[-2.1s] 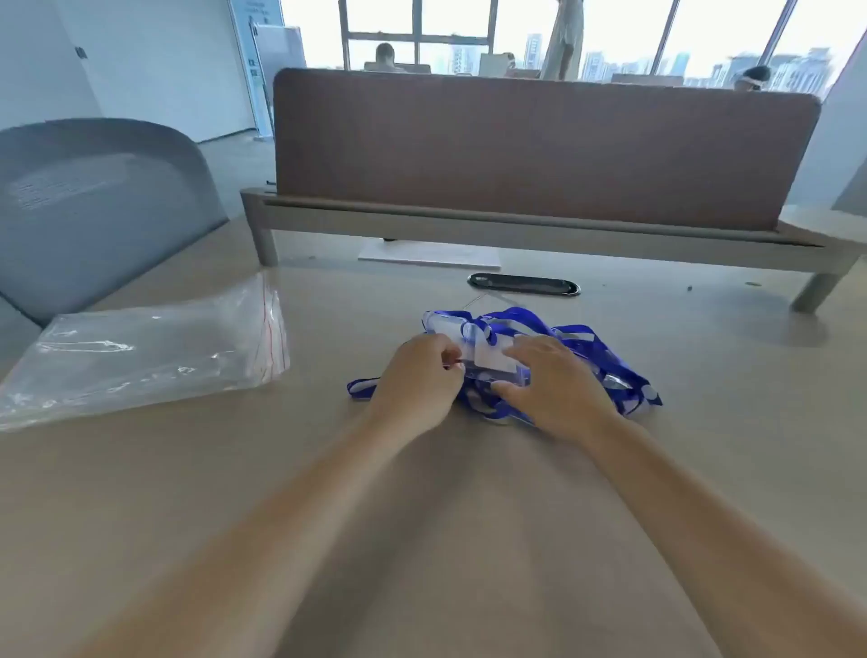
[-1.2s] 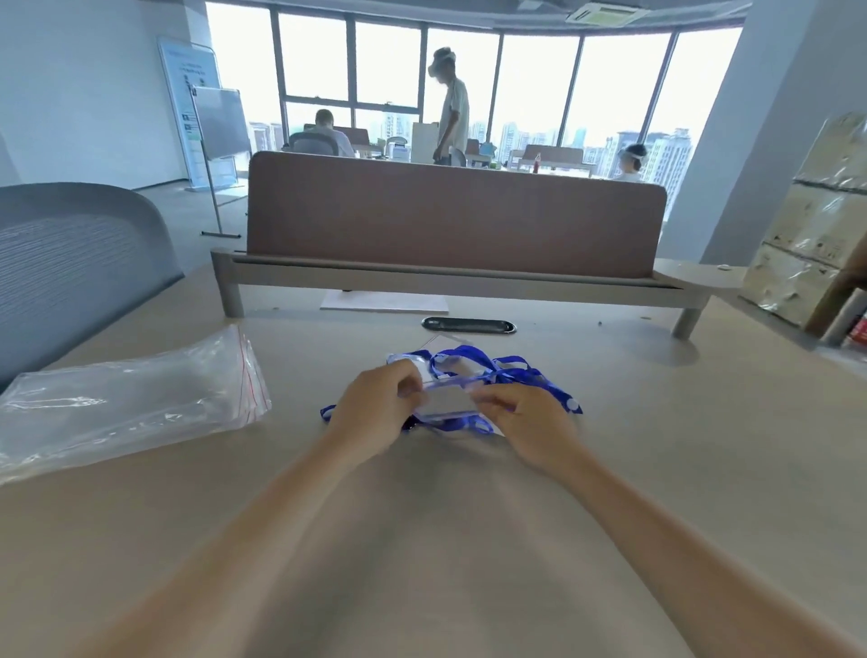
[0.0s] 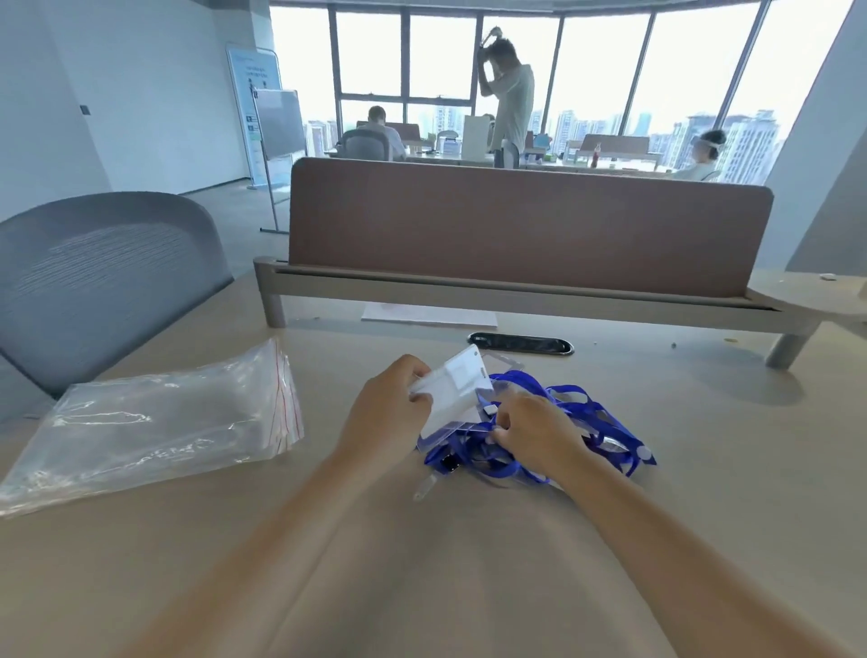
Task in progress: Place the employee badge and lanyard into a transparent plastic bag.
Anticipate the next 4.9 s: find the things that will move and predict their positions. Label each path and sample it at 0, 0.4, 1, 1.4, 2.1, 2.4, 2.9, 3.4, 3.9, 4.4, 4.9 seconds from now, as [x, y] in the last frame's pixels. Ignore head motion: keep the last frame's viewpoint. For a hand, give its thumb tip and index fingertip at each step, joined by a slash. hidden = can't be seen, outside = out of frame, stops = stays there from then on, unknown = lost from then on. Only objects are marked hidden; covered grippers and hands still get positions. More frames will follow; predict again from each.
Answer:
badge with blue lanyard: [452, 387] [465, 351] [518, 298] [505, 351] [464, 361] [453, 359] [462, 388] [455, 398] [424, 344] [444, 437] [438, 443]
left hand: [417, 391]/[427, 376] [422, 334]/[432, 317] [478, 257]/[488, 262] [479, 296]/[494, 304] [454, 321]/[448, 327] [434, 316]/[427, 322] [445, 348]/[451, 343] [437, 360]/[429, 363] [401, 331]/[405, 324] [446, 399]/[452, 390] [445, 404]/[440, 397]
right hand: [499, 426]/[502, 430] [537, 345]/[535, 357] [534, 218]/[525, 236] [519, 275]/[519, 286] [513, 315]/[524, 337] [465, 409]/[479, 428] [498, 419]/[494, 417] [496, 327]/[489, 338] [463, 443]/[451, 441] [497, 397]/[489, 406] [474, 372]/[464, 382]

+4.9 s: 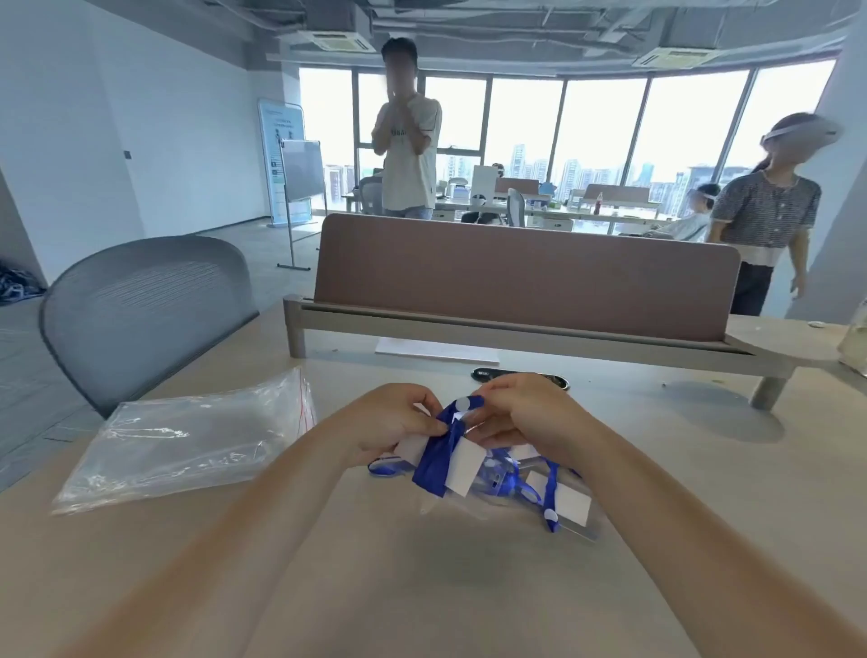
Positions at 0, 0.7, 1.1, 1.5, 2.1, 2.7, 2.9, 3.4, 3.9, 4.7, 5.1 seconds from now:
badge with blue lanyard: [443, 459] [352, 462] [330, 418] [347, 415] [365, 416] [440, 484] [446, 486] [436, 478] [396, 504] [380, 521] [364, 557]
transparent zip bag: [192, 437] [192, 437] [192, 437] [200, 438] [204, 438] [277, 525] [284, 529] [327, 539] [318, 535] [338, 528] [324, 547]
left hand: [449, 425]/[446, 420] [358, 423]/[344, 410] [291, 395]/[290, 395] [309, 404]/[282, 418] [304, 420]/[294, 420] [383, 490]/[363, 498] [394, 492]/[375, 495] [413, 482]/[407, 493] [410, 483]/[408, 484] [396, 476]/[394, 480] [387, 527]/[360, 528]
right hand: [474, 398]/[466, 407] [361, 418]/[361, 426] [347, 393]/[344, 396] [362, 390]/[359, 392] [384, 386]/[379, 389] [462, 456]/[455, 462] [467, 467]/[461, 470] [450, 469]/[449, 472] [427, 500]/[423, 507] [433, 466]/[430, 423] [430, 468]/[419, 475]

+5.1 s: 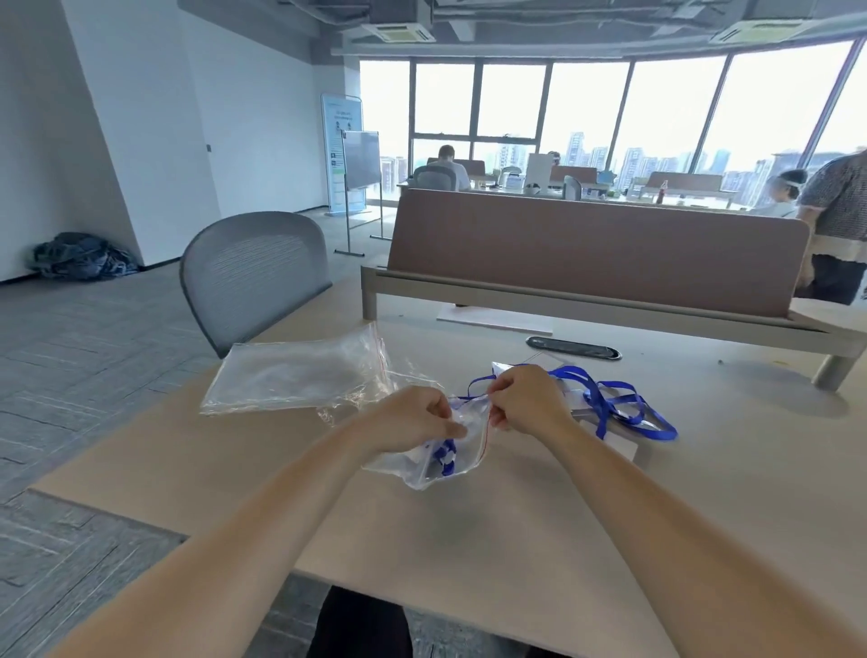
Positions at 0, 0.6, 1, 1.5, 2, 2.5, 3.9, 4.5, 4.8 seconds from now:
badge with blue lanyard: [442, 456] [425, 427] [414, 432] [412, 424] stops
transparent zip bag: [413, 441] [424, 415] [425, 413] [406, 406] [404, 408] [405, 409] [407, 415] [414, 409] [425, 408]
left hand: [463, 430]/[442, 429] [382, 395]/[386, 410] [374, 389]/[373, 390] [381, 384]/[374, 378] [382, 394]/[381, 392] [383, 395]/[384, 398] [389, 398]/[384, 392] [396, 394]/[394, 396] [423, 392]/[421, 386]
right hand: [496, 397]/[486, 401] [513, 379]/[505, 385] [475, 374]/[483, 380] [427, 391]/[425, 393] [418, 391]/[416, 394] [409, 395]/[407, 398] [419, 395]/[417, 400] [437, 394]/[437, 400] [439, 390]/[437, 397]

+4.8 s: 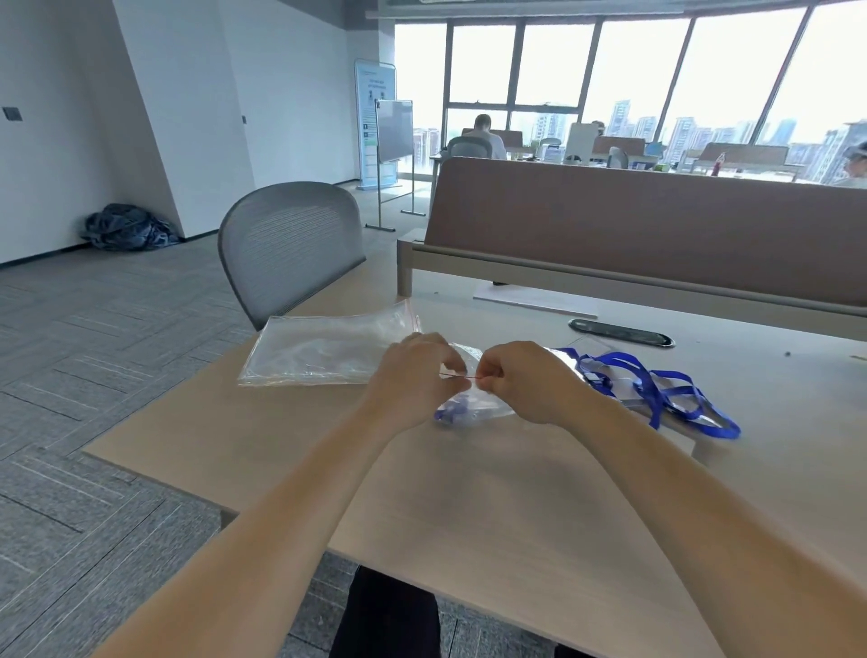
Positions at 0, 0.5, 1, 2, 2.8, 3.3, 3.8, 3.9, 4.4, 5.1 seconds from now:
badge with blue lanyard: [451, 410] [452, 413] [459, 410] hidden [459, 407] [518, 404] outside outside outside outside
transparent zip bag: [469, 393] [475, 390] [481, 392] [489, 400] [484, 381] [550, 334] outside outside outside outside
left hand: [465, 376]/[464, 369] [453, 377]/[455, 384] [465, 375]/[469, 386] [490, 376]/[489, 380] [461, 356]/[452, 342] [469, 237]/[466, 245] [855, 248]/[844, 274] outside outside [828, 376]/[821, 368]
right hand: [483, 374]/[480, 382] [499, 383]/[499, 392] [506, 379]/[507, 384] [523, 385]/[522, 388] [542, 349]/[534, 358] [675, 227]/[661, 238] outside outside outside outside

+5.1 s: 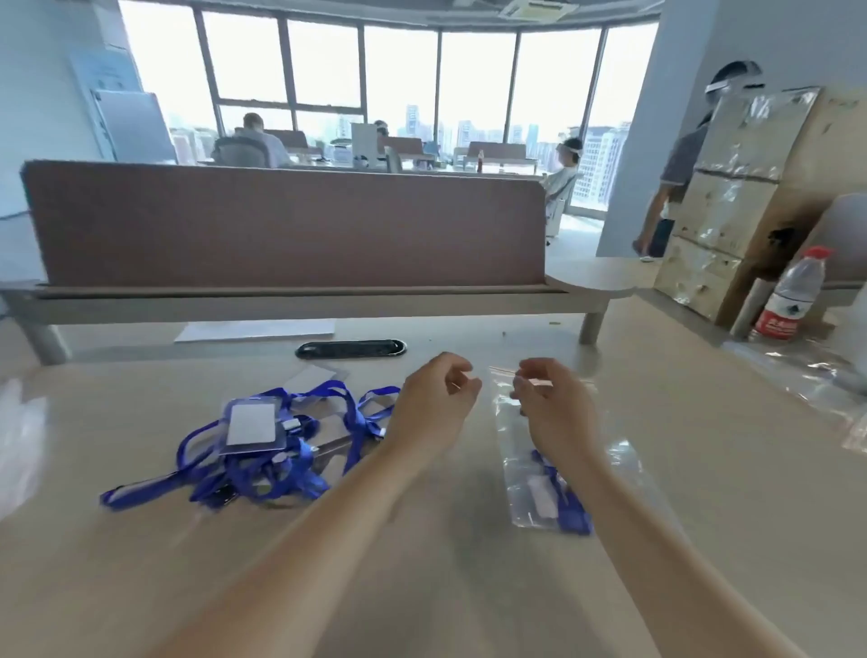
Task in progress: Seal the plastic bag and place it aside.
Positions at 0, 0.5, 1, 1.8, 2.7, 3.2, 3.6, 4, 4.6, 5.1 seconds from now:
badge with blue lanyard: [252, 425] [252, 425] [247, 425] [215, 404] [186, 362] [218, 410] [245, 443] [190, 404] [149, 351] [166, 513]
left hand: [475, 377]/[473, 368] [211, 451]/[222, 448] [227, 434]/[211, 430] [165, 414]/[172, 413] [124, 358]/[149, 349] [160, 372]/[191, 366] [206, 402]/[212, 400] [147, 369]/[141, 366] [103, 322]/[100, 320] [146, 462]/[139, 453]
right hand: [521, 377]/[516, 364] [302, 438]/[297, 430] [282, 436]/[288, 423] [296, 419]/[291, 420] [282, 364]/[256, 370] [242, 322]/[235, 327] [247, 362]/[240, 363] [287, 395]/[280, 400] [128, 514]/[108, 522] [245, 423]/[244, 427]

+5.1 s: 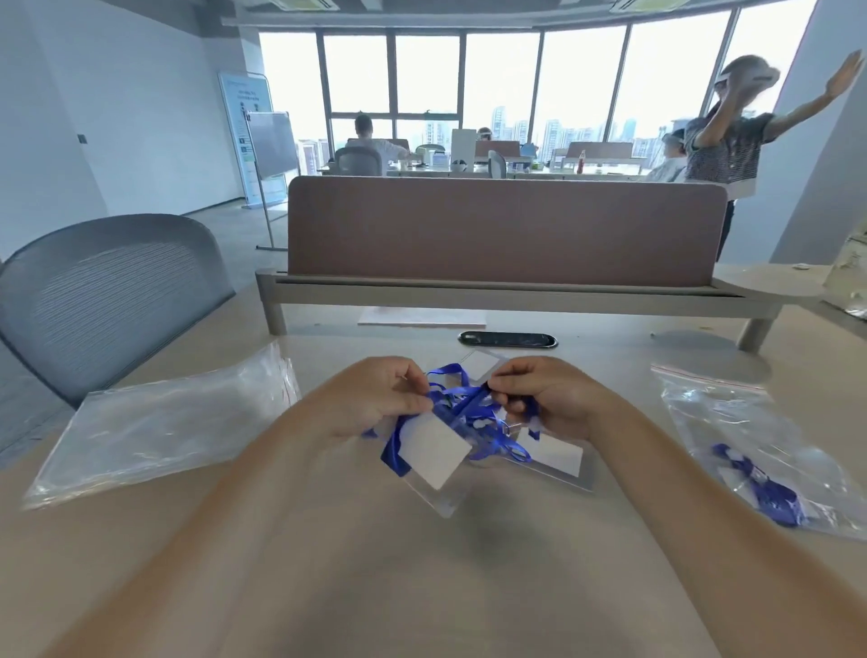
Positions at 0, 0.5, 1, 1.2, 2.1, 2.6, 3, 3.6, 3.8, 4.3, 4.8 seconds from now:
badge with blue lanyard: [431, 449] [419, 404] [421, 389] [430, 425] [441, 450] [399, 437] [343, 398] [320, 390] [323, 384] [371, 405] [392, 444]
transparent zip bag: [169, 425] [169, 425] [169, 425] [169, 425] [169, 425] [169, 425] [169, 425] [173, 421] [173, 422] [229, 443] [248, 475]
left hand: [431, 406]/[426, 399] [388, 371]/[381, 378] [406, 359]/[407, 356] [420, 381]/[424, 381] [434, 405]/[426, 398] [411, 395]/[396, 393] [271, 392]/[273, 398] [250, 404]/[254, 409] [244, 394]/[250, 400] [288, 450]/[288, 446] [338, 456]/[320, 462]
right hand: [488, 386]/[487, 389] [441, 379]/[431, 394] [452, 418]/[441, 420] [462, 436]/[448, 431] [446, 417]/[442, 384] [410, 412]/[405, 417] [352, 379]/[353, 385] [330, 375]/[328, 375] [333, 368]/[331, 368] [382, 384]/[381, 390] [409, 424]/[404, 425]

